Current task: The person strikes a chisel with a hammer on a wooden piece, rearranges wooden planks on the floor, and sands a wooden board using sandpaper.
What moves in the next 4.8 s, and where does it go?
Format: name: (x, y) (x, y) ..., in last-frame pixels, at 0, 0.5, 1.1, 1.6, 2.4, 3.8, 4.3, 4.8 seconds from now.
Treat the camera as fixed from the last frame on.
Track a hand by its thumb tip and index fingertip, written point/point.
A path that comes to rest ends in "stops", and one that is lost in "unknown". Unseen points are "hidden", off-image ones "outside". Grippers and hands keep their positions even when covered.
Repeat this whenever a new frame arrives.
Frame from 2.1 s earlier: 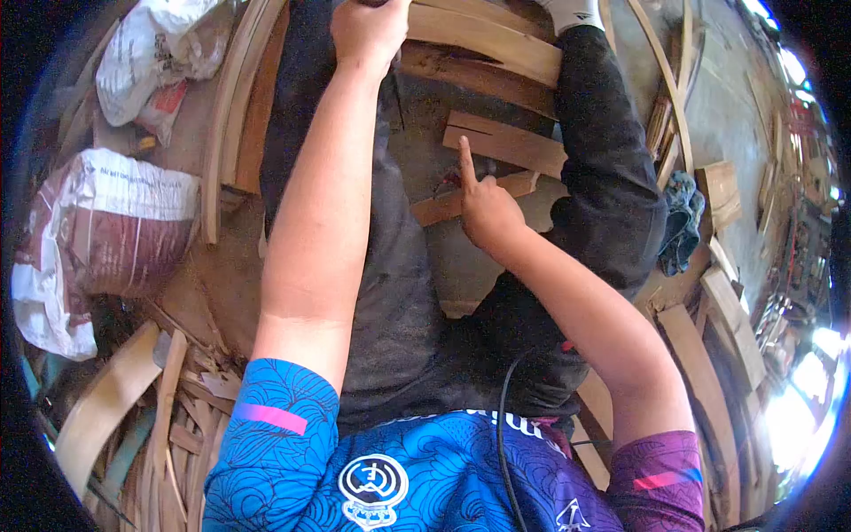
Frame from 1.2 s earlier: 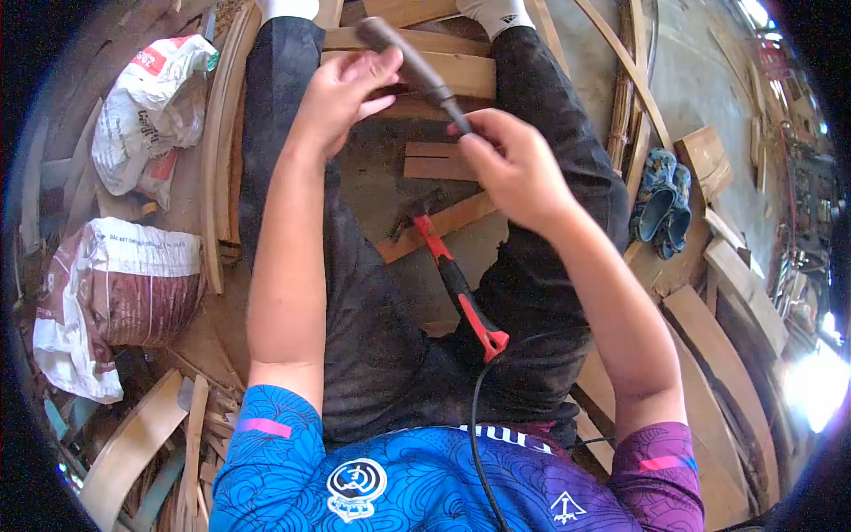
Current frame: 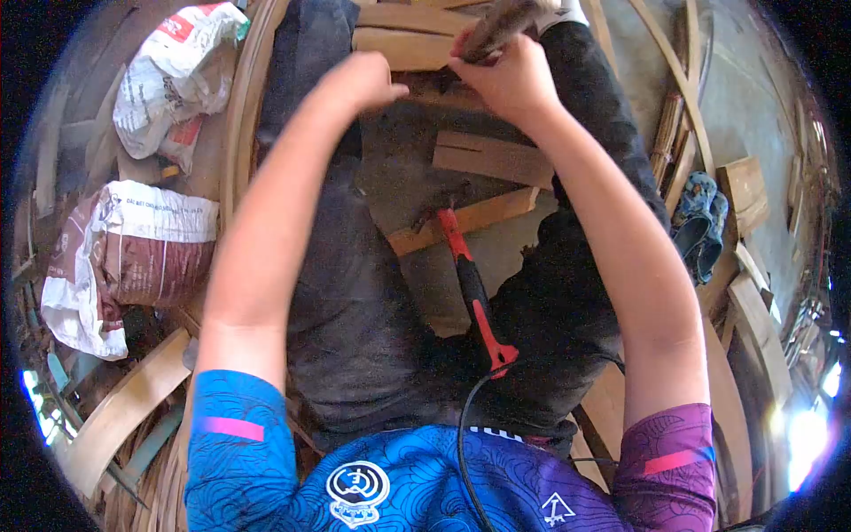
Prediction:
chisel with wooden handle: (485, 37) (446, 53) (387, 82) (368, 21) (398, 11) (425, 17) (430, 26) (422, 27)
red and black claw hammer: (468, 277) (468, 277) (468, 280) (504, 261) (561, 143) (778, 282) (667, 150) (553, 140)

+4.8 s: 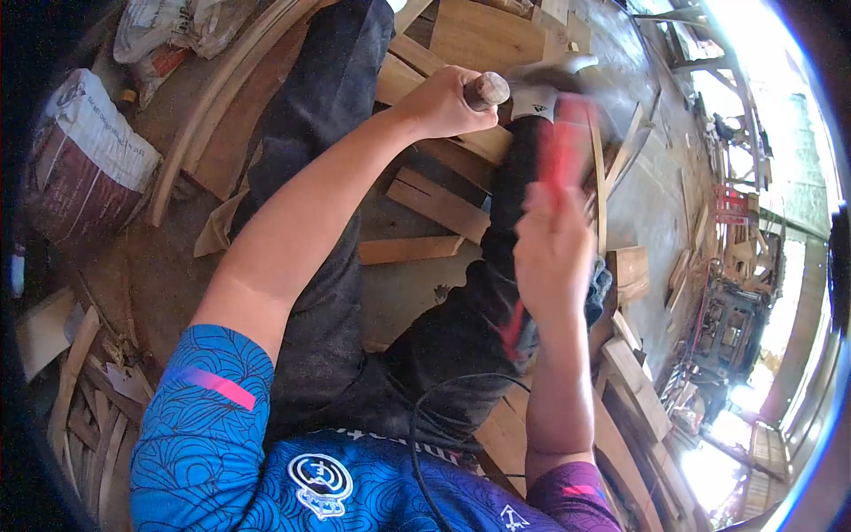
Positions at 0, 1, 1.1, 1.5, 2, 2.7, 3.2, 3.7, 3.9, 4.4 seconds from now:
chisel with wooden handle: (481, 93) (460, 79) (450, 82) (450, 90) (477, 99) (498, 130) (504, 134) stops
red and black claw hammer: (552, 206) (533, 233) (529, 240) (526, 242) (589, 256) (534, 258) (562, 295) (540, 274) (566, 286) (558, 275)
left hand: (498, 114)/(483, 108) (497, 86)/(479, 93) (492, 74)/(474, 83) (490, 79)/(469, 96) (505, 111)/(497, 105) (506, 137)/(487, 122) (508, 142)/(489, 125) (514, 154)/(502, 135) (508, 149)/(496, 131) (515, 147)/(497, 129)
right hand: (535, 192)/(538, 200) (552, 194)/(538, 202) (550, 194)/(536, 202) (546, 193)/(534, 202) (640, 216)/(588, 195) (545, 248)/(520, 255) (574, 267)/(541, 272) (555, 253)/(531, 261) (598, 267)/(558, 269) (582, 253)/(546, 251)

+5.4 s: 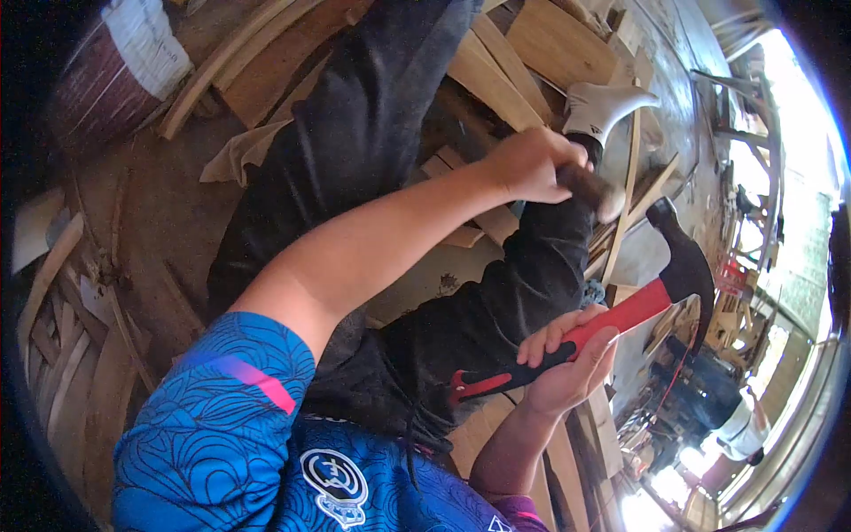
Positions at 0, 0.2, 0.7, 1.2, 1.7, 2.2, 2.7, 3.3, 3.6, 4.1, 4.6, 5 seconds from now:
chisel with wooden handle: (580, 185) (569, 188) (562, 182) (571, 190) (571, 184) (579, 179) (574, 183) (573, 187) (575, 188) (574, 189) (583, 187) (581, 191)
red and black claw hammer: (592, 338) (584, 337) (583, 332) (581, 326) (582, 336) (563, 332) (586, 334) (569, 324) (565, 329) (591, 351) (564, 333) (570, 335)
left hand: (571, 185)/(578, 171) (561, 184)/(563, 173) (546, 181)/(556, 164) (558, 190)/(567, 173) (559, 186)/(565, 169) (569, 183)/(572, 165) (562, 183)/(569, 167) (559, 187)/(568, 169) (562, 187)/(567, 171) (560, 192)/(564, 174) (565, 184)/(575, 167) (561, 188)/(571, 172)
right hand: (624, 334)/(583, 315) (618, 333)/(576, 316) (626, 321)/(589, 290) (609, 298)/(590, 279) (614, 299)/(591, 300) (616, 290)/(600, 279) (658, 297)/(619, 285) (640, 279)/(594, 275) (649, 291)/(607, 276) (678, 325)/(643, 315) (642, 296)/(603, 297) (642, 287)/(603, 296)

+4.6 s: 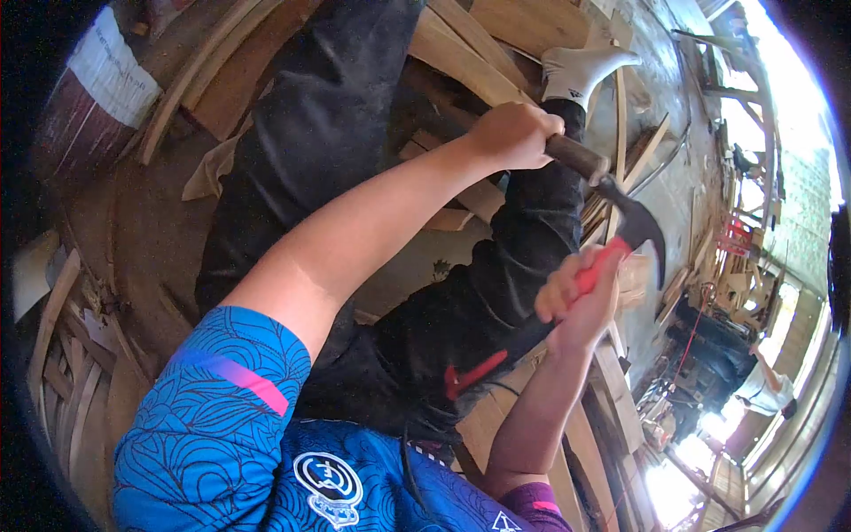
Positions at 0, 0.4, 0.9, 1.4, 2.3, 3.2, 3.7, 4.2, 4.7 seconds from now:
chisel with wooden handle: (565, 152) (564, 157) (567, 153) (562, 163) (559, 173) (548, 172) (542, 166) (545, 167) (479, 44)
red and black claw hammer: (558, 309) (566, 311) (586, 309) (589, 325) (580, 332) (558, 333) (551, 301) (560, 311) (546, 293)
left hand: (546, 151)/(554, 132) (542, 156)/(551, 137) (548, 157)/(546, 136) (539, 162)/(545, 146) (534, 170)/(539, 154) (530, 169)/(533, 155) (532, 165)/(533, 151) (526, 165)/(527, 151) (513, 56)/(505, 58)
right hand: (640, 261)/(597, 265) (639, 251)/(597, 264) (670, 278)/(637, 274) (662, 272)/(624, 274) (653, 283)/(625, 291) (633, 277)/(595, 287) (619, 248)/(580, 261) (643, 278)/(605, 277) (602, 240)/(575, 246)

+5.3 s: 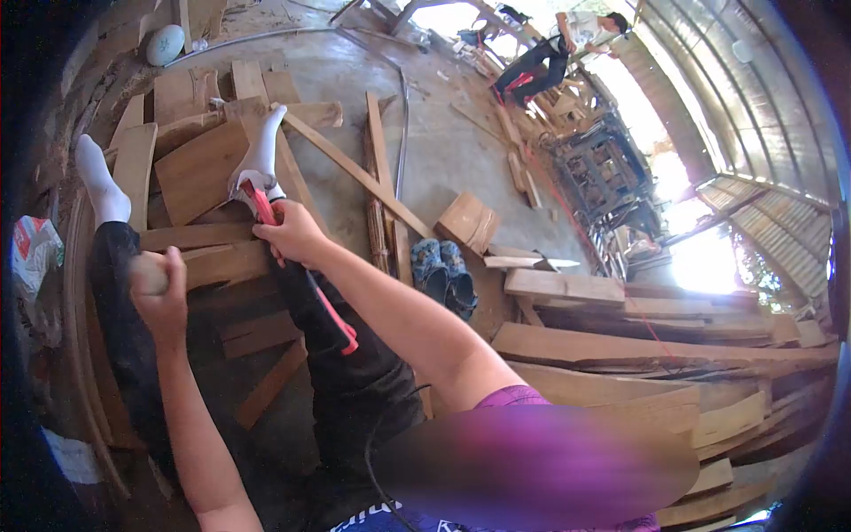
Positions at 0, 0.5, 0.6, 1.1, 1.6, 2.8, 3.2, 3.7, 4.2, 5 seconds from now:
chisel with wooden handle: (149, 275) (281, 294) (275, 287) (281, 294) (278, 286) (694, 526) (698, 507) (587, 454) (250, 367) (250, 352)
red and black claw hammer: (293, 259) (370, 249) (400, 247) (422, 250) (476, 295) (492, 409) (507, 412) (527, 415) (519, 403) hidden
left hand: (169, 249)/(168, 272) (290, 303)/(295, 292) (292, 305)/(300, 293) (290, 303)/(296, 296) (286, 287)/(292, 285) (692, 493)/(714, 475) (698, 475)/(722, 454) (583, 435)/(610, 404) (274, 360)/(271, 358) (285, 396)/(277, 367)
right hand: (256, 230)/(262, 226) (282, 227)/(273, 224) (284, 232)/(277, 223) (287, 236)/(283, 221) (461, 317)/(464, 318) (431, 410)/(440, 402) (422, 417)/(426, 413) (437, 420)/(440, 420) (431, 423)/(430, 427) (306, 286)/(298, 276)

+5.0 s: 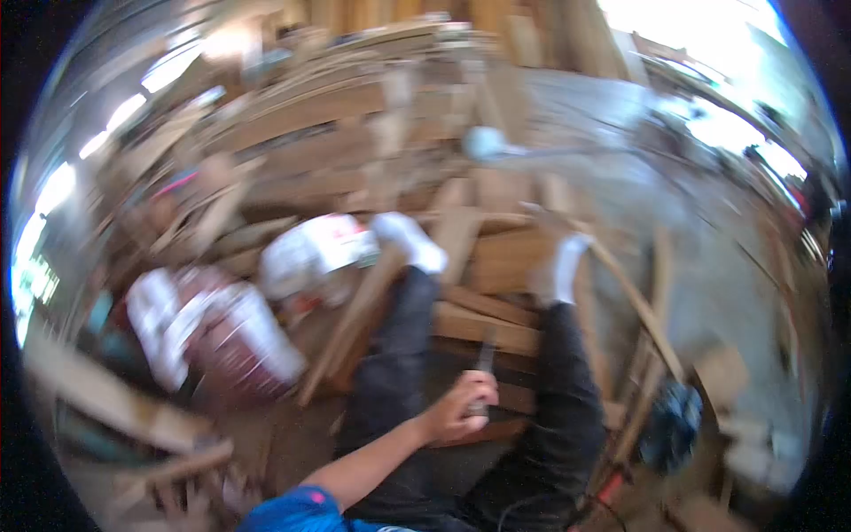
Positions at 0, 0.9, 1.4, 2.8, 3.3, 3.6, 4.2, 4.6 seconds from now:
chisel with wooden handle: (481, 383) (471, 391) (477, 407) (507, 415) (505, 404) (540, 399) (669, 459) (600, 503)
red and black claw hammer: hidden (604, 501) (636, 513) (747, 336) (766, 280) (766, 280) hidden hidden
left hand: (482, 420)/(491, 402) (463, 401)/(473, 398) (478, 415)/(481, 412) (512, 427)/(501, 423) (505, 429)/(497, 422) (532, 461)/(541, 430) (539, 488)/(566, 460) (540, 491)/(561, 466)
right hand: (542, 365)/(542, 359) (550, 524)/(554, 530) (579, 522)/(582, 525) (742, 365)/(751, 377) (583, 385)/(584, 380) (548, 412)/(522, 417) (650, 482)/(662, 475) (580, 513)/(583, 516)

